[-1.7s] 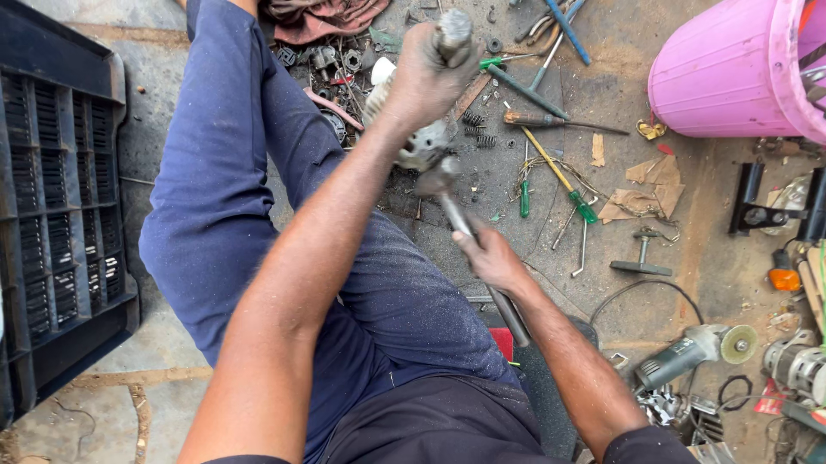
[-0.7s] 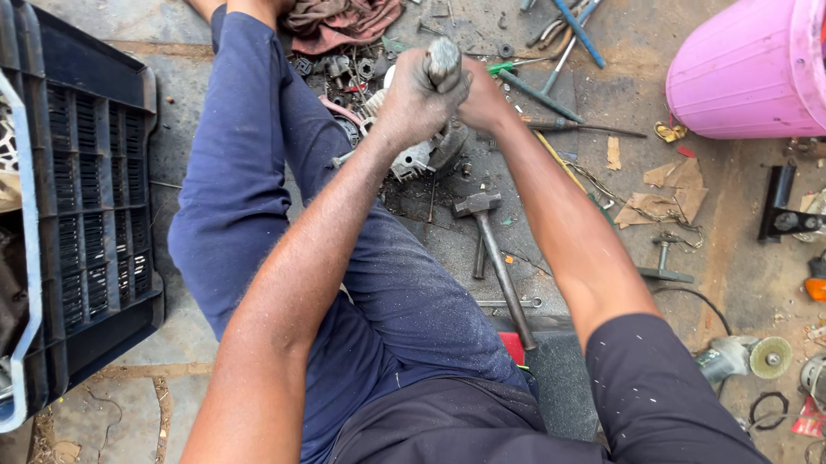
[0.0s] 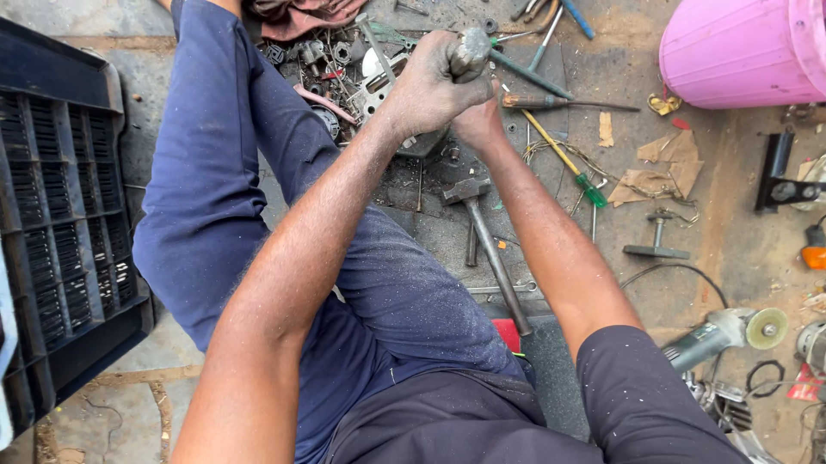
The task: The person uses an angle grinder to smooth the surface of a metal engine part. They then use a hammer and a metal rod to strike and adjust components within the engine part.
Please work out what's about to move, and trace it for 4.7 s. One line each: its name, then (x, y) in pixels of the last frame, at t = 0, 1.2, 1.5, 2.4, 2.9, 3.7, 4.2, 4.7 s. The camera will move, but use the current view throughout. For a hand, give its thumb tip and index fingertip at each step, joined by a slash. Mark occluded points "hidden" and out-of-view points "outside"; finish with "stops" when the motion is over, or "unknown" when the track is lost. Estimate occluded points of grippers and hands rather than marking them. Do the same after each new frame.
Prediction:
steel sledge hammer: (488, 242) (488, 242) (488, 242) (484, 241) (465, 267) (795, 387) (570, 258) (664, 190)
long steel chisel: (462, 64) (407, 92) (416, 101) (443, 114) (448, 113) (451, 112) (455, 109) (455, 104)
finned engine cylinder head: (398, 101) (422, 98) (399, 94) (259, 154) stops
left hand: (487, 85)/(461, 83) (448, 100)/(419, 109) (459, 96)/(438, 114) (468, 111)/(462, 98) (476, 113)/(453, 101) (467, 112)/(453, 103) (469, 109)/(453, 100) (466, 101)/(454, 97)
right hand: (432, 96)/(440, 80) (440, 92)/(451, 84) (443, 103)/(459, 87) (481, 229)/(496, 219) (518, 251)/(519, 216) (579, 253)/(562, 241) (595, 262)/(580, 259) (592, 231)/(574, 234)

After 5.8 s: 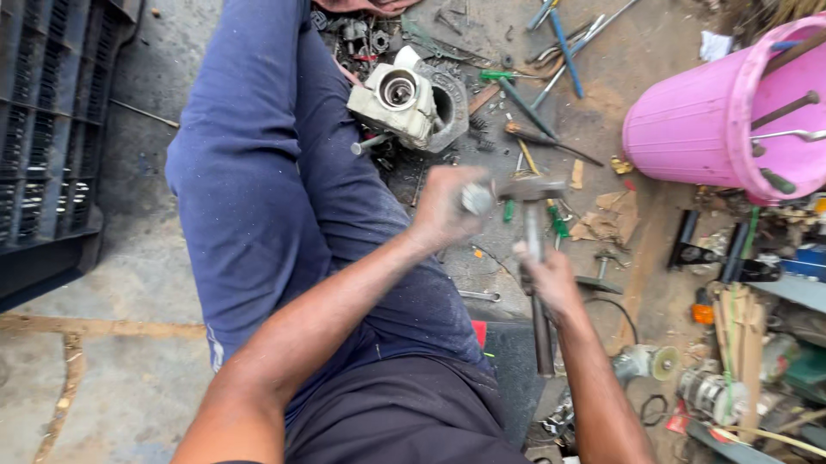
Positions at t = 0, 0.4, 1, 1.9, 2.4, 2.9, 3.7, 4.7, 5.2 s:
steel sledge hammer: (536, 254) (475, 263) (488, 244) stops
long steel chisel: (467, 198) (415, 150) (309, 53) (342, 67) (338, 68) (364, 79) (408, 83) (409, 91) (410, 96)
finned engine cylinder head: (396, 101) (396, 101) (437, 79) (468, 86) (466, 99) (468, 96) (477, 98) (468, 92) (467, 94)
left hand: (491, 195)/(486, 191) (369, 5)/(364, 17) outside/(302, 10) (357, 16)/(334, 48) (347, 21)/(328, 46) (381, 45)/(357, 63) (429, 74)/(414, 89) (423, 60)/(419, 92) (424, 68)/(423, 95)
right hand: (519, 246)/(523, 261) (455, 263)/(469, 263) (427, 131)/(432, 96) (442, 134)/(453, 101) (459, 101)/(460, 86) (471, 99)/(483, 82) (459, 124)/(486, 101) (470, 98)/(481, 74) (472, 99)/(477, 81)

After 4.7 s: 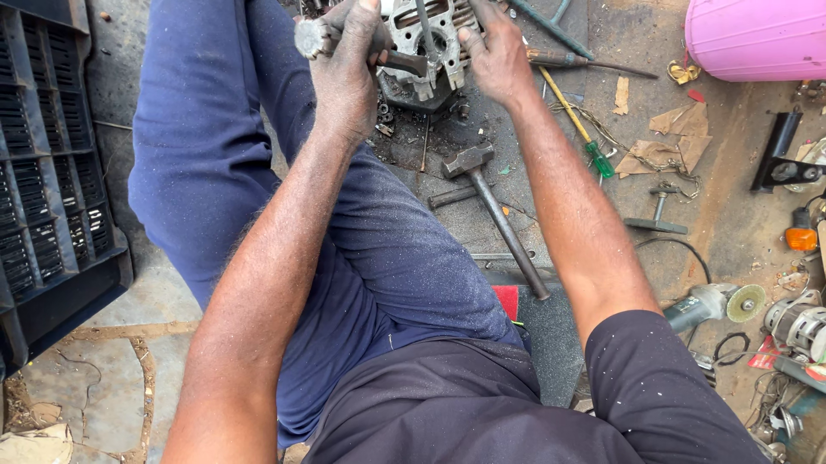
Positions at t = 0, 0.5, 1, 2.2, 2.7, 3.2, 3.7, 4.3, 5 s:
steel sledge hammer: (496, 211) (496, 211) (496, 211) (496, 211) (496, 211) (496, 211) (496, 211) (496, 211) (516, 209)
long steel chisel: (361, 50) (363, 58) (377, 70) (368, 76) (350, 65) (357, 67) (367, 61) (399, 76) (454, 86)
finned engine cylinder head: (429, 41) (429, 43) (432, 42) hidden (425, 54) (424, 54) (428, 57) (406, 29) (406, 29)
left hand: (368, 6)/(375, 48) (371, 17)/(380, 51) (415, 53)/(416, 72) (406, 50)/(414, 69) (382, 48)/(382, 63) (383, 50)/(370, 74) (402, 43)/(389, 77) (447, 58)/(425, 77) (485, 87)/(472, 80)
right hand: (459, 29)/outside (462, 28)/(466, 1) (462, 29)/(467, 11) unknown

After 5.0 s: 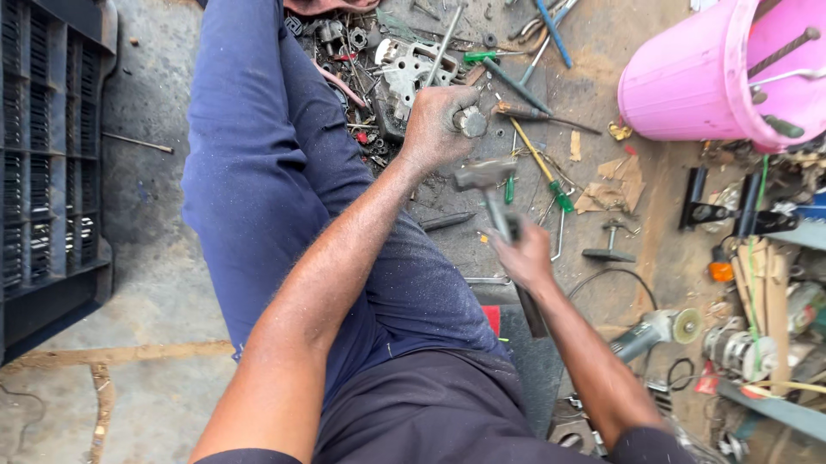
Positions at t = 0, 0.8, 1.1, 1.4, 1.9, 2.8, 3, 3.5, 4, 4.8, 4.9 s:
steel sledge hammer: (503, 229) (691, 234) (518, 200) (584, 229) (542, 228) (533, 225) (535, 207) (737, 312) (532, 238) (495, 247) (483, 250)
long steel chisel: (460, 120) (464, 108) (466, 110) (462, 107) (391, 58) (436, 103) (451, 105) (465, 92) (474, 90) (355, 56) (360, 61)
left hand: (484, 123)/(475, 116) (482, 110)/(480, 100) (500, 120)/(493, 107) (473, 98)/(467, 95) (425, 62)/(402, 74) (458, 88)/(452, 98) (471, 103)/(464, 95) (482, 91)/(470, 88) (489, 111)/(498, 83) (394, 42)/(370, 73) (397, 50)/(375, 76)
right hand: (488, 232)/(499, 215) (602, 209)/(601, 193) (548, 178)/(552, 170) (622, 216)/(599, 221) (568, 224)/(553, 238) (551, 224)/(535, 233) (558, 213)/(545, 210) (586, 209)/(569, 212) (583, 240)/(580, 232) (481, 248)/(492, 255) (469, 256)/(480, 263)

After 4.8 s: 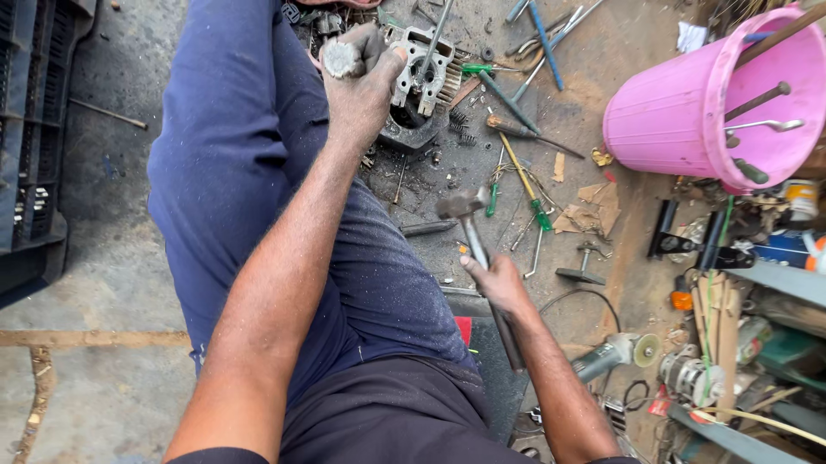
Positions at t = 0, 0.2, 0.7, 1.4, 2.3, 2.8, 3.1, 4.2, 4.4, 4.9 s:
steel sledge hammer: (480, 260) (466, 264) (455, 267) (457, 267) (463, 268) (470, 268) (471, 268) (484, 268) (490, 257) (490, 257)
long steel chisel: (359, 59) (362, 65) (378, 63) (407, 38) (341, 37) (377, 65) (377, 86) (354, 72) (356, 73) (391, 74)
finned engine cylinder head: (423, 71) (423, 71) (423, 71) (423, 71) (423, 71) (430, 82) (430, 96) stops
left hand: (399, 51)/(373, 78) (401, 58)/(376, 82) (417, 58)/(393, 77) (448, 31)/(436, 43) (381, 37)/(369, 39) (397, 79)/(378, 49) (406, 107)/(376, 78) (344, 19)/(339, 38) (345, 23)/(340, 48) (391, 34)/(396, 48)
right hand: (463, 260)/(472, 267) (450, 266)/(460, 274) (438, 268)/(452, 278) (438, 266)/(451, 276) (447, 268)/(453, 275) (459, 274)/(453, 271) (457, 274)/(456, 275) (473, 267)/(485, 260) (477, 152)/(478, 146) unknown

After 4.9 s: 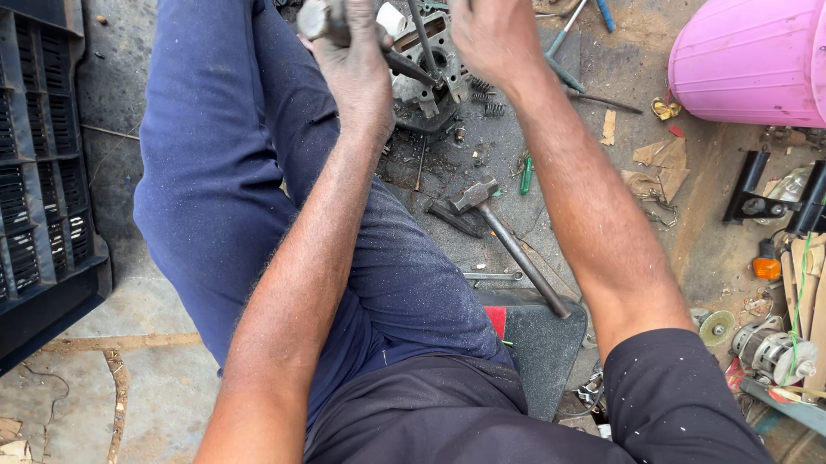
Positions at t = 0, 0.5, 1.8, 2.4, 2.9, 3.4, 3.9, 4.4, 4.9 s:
steel sledge hammer: (507, 241) (507, 241) (508, 237) outside (671, 214) (591, 205) (567, 196) outside (572, 217)
long steel chisel: (372, 48) (398, 19) (443, 46) (462, 48) (429, 25) (386, 21) (408, 52) (435, 68) (422, 78)
left hand: (362, 1)/(375, 15) (431, 2)/(431, 40) (489, 51)/(455, 60) (481, 61)/(482, 41) (456, 38)/(452, 31) (427, 36)/(401, 54) (442, 64)/(423, 74) (459, 70)/(458, 62) (440, 82)/(437, 76)

